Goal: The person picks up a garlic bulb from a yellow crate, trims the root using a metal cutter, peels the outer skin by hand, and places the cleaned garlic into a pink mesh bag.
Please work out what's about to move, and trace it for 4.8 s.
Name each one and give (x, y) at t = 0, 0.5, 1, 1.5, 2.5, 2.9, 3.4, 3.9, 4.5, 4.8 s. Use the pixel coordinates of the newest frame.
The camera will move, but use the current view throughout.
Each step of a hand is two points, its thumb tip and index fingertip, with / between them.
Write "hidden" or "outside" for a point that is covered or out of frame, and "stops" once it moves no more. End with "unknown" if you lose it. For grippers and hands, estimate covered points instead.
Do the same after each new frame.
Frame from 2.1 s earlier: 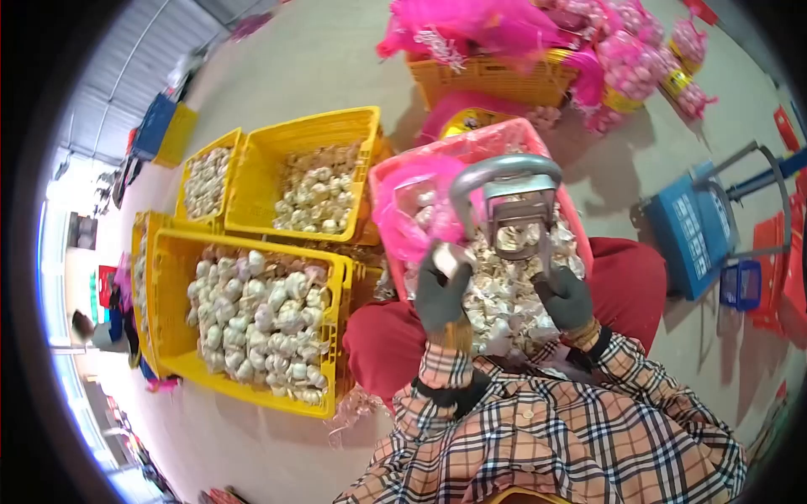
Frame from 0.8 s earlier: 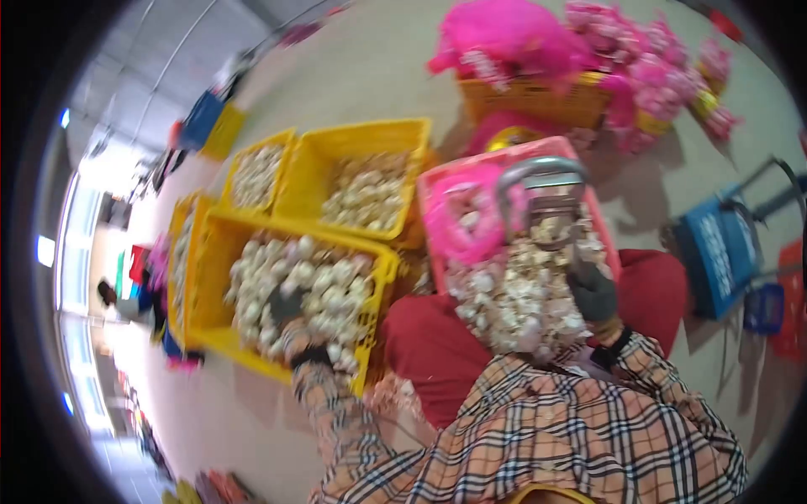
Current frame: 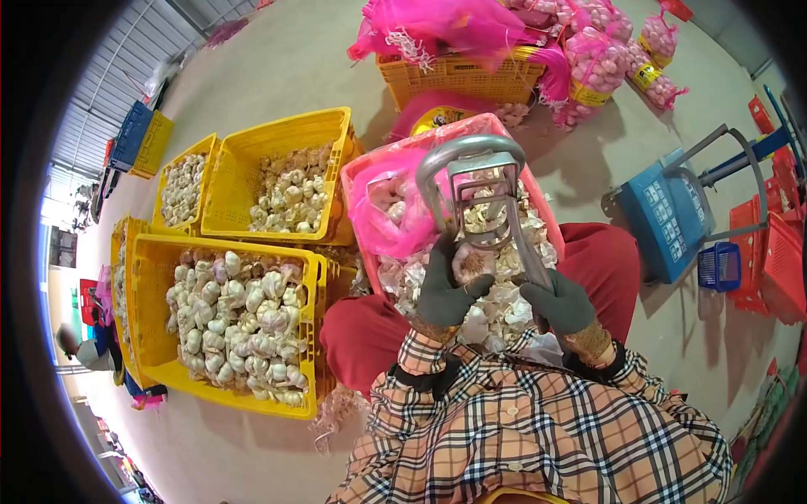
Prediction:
metal cutter lever: (523, 246) (524, 246) (525, 243) (514, 243) (529, 257) (529, 257) (529, 257) (529, 257) (517, 231) (521, 240)
garlic bulb: (473, 263) (479, 258) (475, 262) (480, 254) (487, 317) (467, 308) (500, 327) (481, 315) (374, 207) hidden
left hand: (493, 276)/(457, 228) (498, 276)/(480, 233) (493, 271)/(474, 243) (494, 267)/(476, 236) (496, 312)/(490, 293) (427, 259)/(446, 274) (439, 309)/(457, 310) (501, 324)/(458, 277) (382, 205)/(365, 194) (407, 197)/(405, 194)
right hand: (524, 287)/(526, 288) (526, 294)/(530, 297) (532, 298)/(534, 307) (511, 284)/(514, 284) (486, 335)/(494, 293) (479, 359)/(468, 343) (495, 321)/(483, 304) (509, 289)/(504, 289) (528, 275)/(524, 264) (529, 275)/(527, 265)

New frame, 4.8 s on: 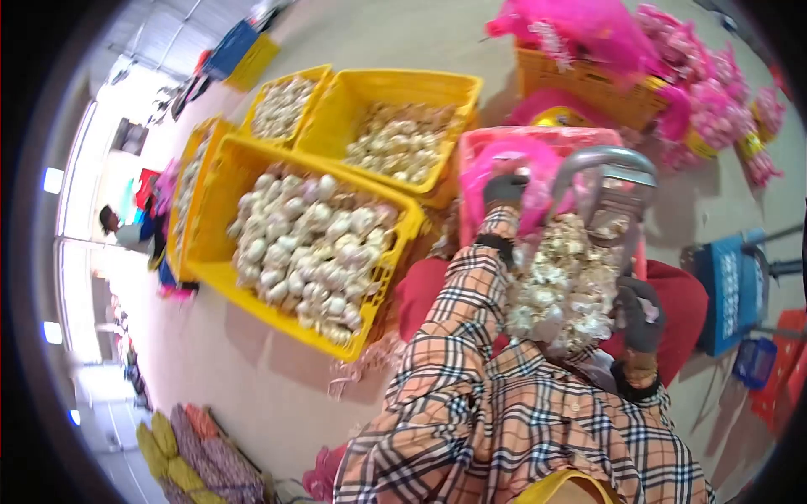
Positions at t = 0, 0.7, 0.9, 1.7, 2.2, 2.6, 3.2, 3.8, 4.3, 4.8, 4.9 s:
garlic bulb: hidden hidden (362, 212) (580, 264) (591, 265) (586, 270) (575, 263) (577, 255) (570, 309) (550, 307) (563, 315)
left hand: (524, 183)/(522, 179) (418, 164)/(414, 157) (372, 195)/(370, 191) (593, 282)/(585, 233) (599, 261)/(596, 250) (591, 262)/(591, 241) (566, 236)/(573, 263) (566, 229)/(583, 237) (557, 270)/(573, 289) (558, 283)/(547, 291) (560, 279)/(557, 291)
right hand: (624, 292)/(624, 283) (630, 293)/(631, 281) (648, 296)/(648, 284) (625, 303)/(616, 315) (627, 319)/(617, 332) (622, 312)/(612, 319) (628, 302)/(611, 318) (613, 283)/(610, 283) (565, 331)/(580, 303) (577, 340)/(599, 306) (564, 344)/(589, 302)

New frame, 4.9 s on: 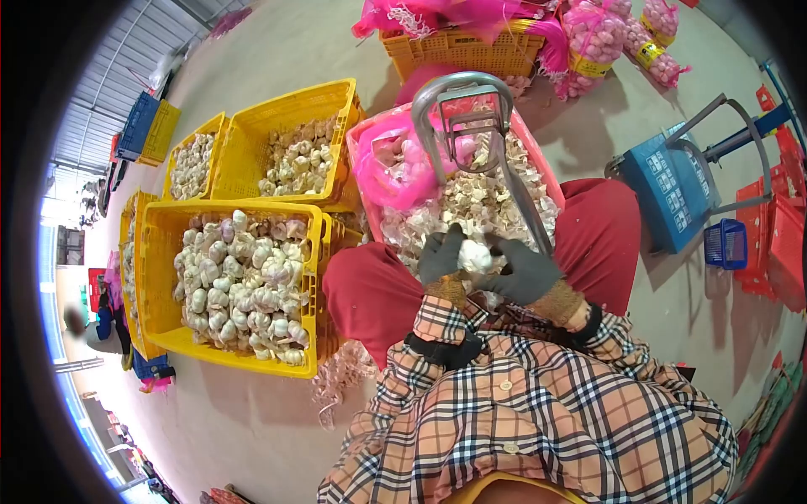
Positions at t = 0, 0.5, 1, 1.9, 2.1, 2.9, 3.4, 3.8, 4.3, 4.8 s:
metal cutter lever: (520, 195) (520, 195) (520, 195) (520, 195) (520, 195) (518, 180) stops
garlic bulb: (474, 256) (466, 244) (418, 211) (394, 158) stops
garlic bulb: hidden hidden hidden (293, 229) (296, 225) (447, 201) (476, 193) (476, 193) (477, 186) (454, 200)
left hand: (453, 222)/(457, 235) (454, 238)/(466, 242) (430, 215)/(412, 196) (294, 213)/(284, 215) (307, 221)/(292, 222) (465, 216)/(435, 171) (487, 212)/(469, 175) (485, 212)/(473, 177) (482, 203)/(472, 171) (430, 186)/(451, 191)
right hand: (481, 282)/(494, 234) (476, 257)/(471, 222) (475, 239)/(472, 228) (478, 247)/(473, 236) (469, 255)/(463, 243) (525, 212)/(520, 219) (523, 221)/(524, 222) (531, 219)/(525, 229) (510, 224)/(514, 217) (517, 218)/(522, 228)

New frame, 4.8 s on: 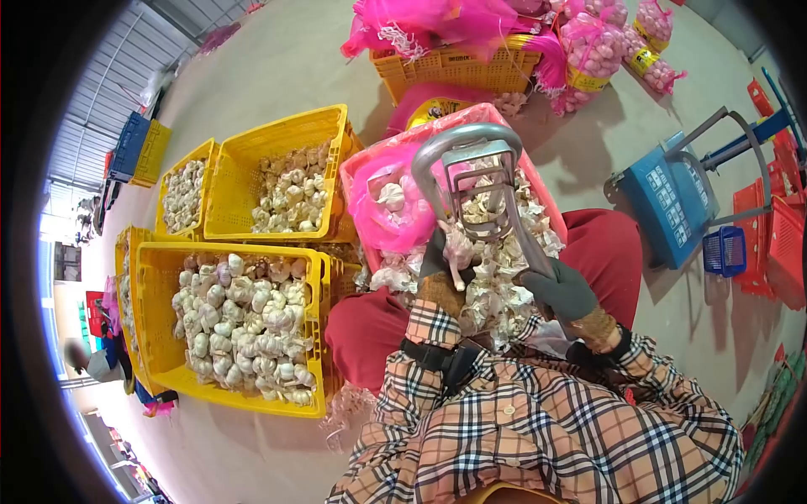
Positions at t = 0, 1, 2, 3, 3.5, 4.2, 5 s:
garlic bulb: (458, 249) (478, 293) (486, 305) (386, 196) (405, 206) (405, 206) hidden
garlic bulb: hidden hidden hidden hidden hidden (452, 262) (484, 249)
left hand: (432, 234)/(453, 236) (453, 265)/(470, 268) (454, 314)/(447, 303) (410, 197)/(409, 181) (287, 318)/(273, 306) (446, 258)/(450, 239) (498, 266)/(481, 227)
right hand: (525, 276)/(528, 281) (520, 305)/(532, 268) (501, 298)/(482, 291) (493, 284)/(486, 289) (496, 285)/(488, 294) (522, 276)/(527, 276) (541, 294)/(544, 310)

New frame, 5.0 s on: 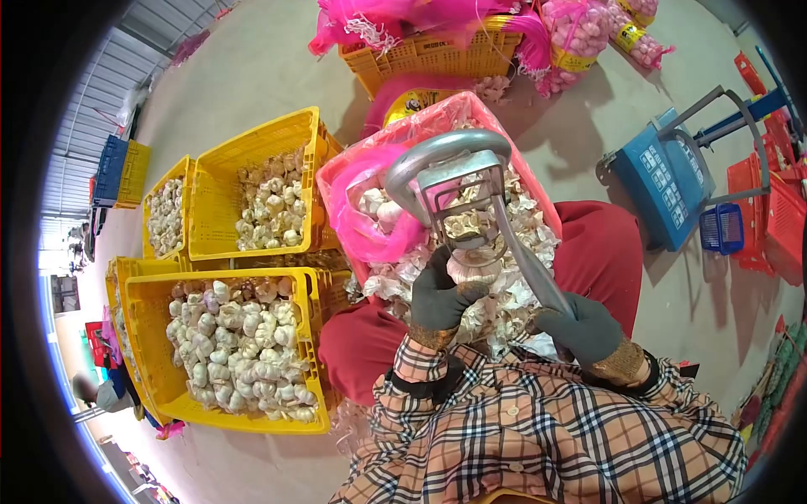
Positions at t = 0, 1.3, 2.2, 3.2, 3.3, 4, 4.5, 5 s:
metal cutter lever: (521, 256) (526, 261) (512, 241) stops
garlic bulb: (473, 266) (462, 245) (459, 270) (459, 312) (465, 310) (478, 312) (474, 308) (473, 322)
left hand: (489, 284)/(468, 240) (429, 252)/(474, 237) (438, 267)/(459, 257) (441, 309)/(453, 295) (450, 310)/(460, 296) (462, 323)/(467, 305) (458, 320)/(466, 304) (452, 311)/(449, 299)
right hand: (537, 315)/(541, 326) (545, 311)/(533, 333) (484, 311)/(496, 263) (481, 328)/(487, 302) (478, 333)/(485, 309) (503, 311)/(505, 302) (500, 307)/(496, 289) (486, 353)/(475, 315)

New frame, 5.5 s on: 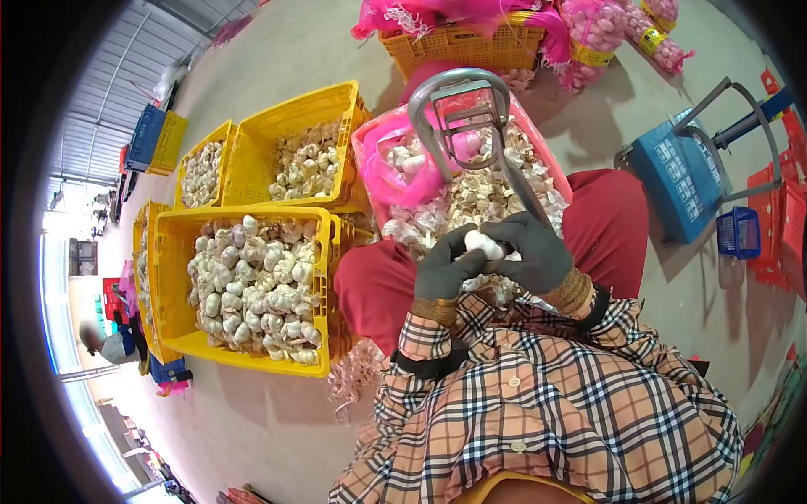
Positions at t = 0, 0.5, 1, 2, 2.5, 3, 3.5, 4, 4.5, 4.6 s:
garlic bulb: (483, 247) (443, 242) (427, 204) (405, 153) stops
garlic bulb: hidden hidden hidden (260, 256) (395, 246) (457, 262) (430, 242) (470, 210) (481, 200) (482, 201)
left hand: (484, 254)/(477, 232) (416, 233)/(446, 226) (414, 157)/(409, 141) (266, 260)/(251, 254) (365, 248)/(376, 221) (468, 289)/(451, 231) (430, 254)/(433, 221) (482, 219)/(467, 189) (495, 218)/(482, 179) (495, 211)/(482, 180)
right hand: (487, 265)/(487, 229) (497, 258)/(498, 243) (503, 259)/(501, 247) (514, 257)/(503, 239) (475, 253)/(468, 208) (476, 244)/(478, 244) (507, 277)/(505, 262) (524, 233)/(526, 229) (529, 242)/(538, 245) (533, 245)/(541, 248)

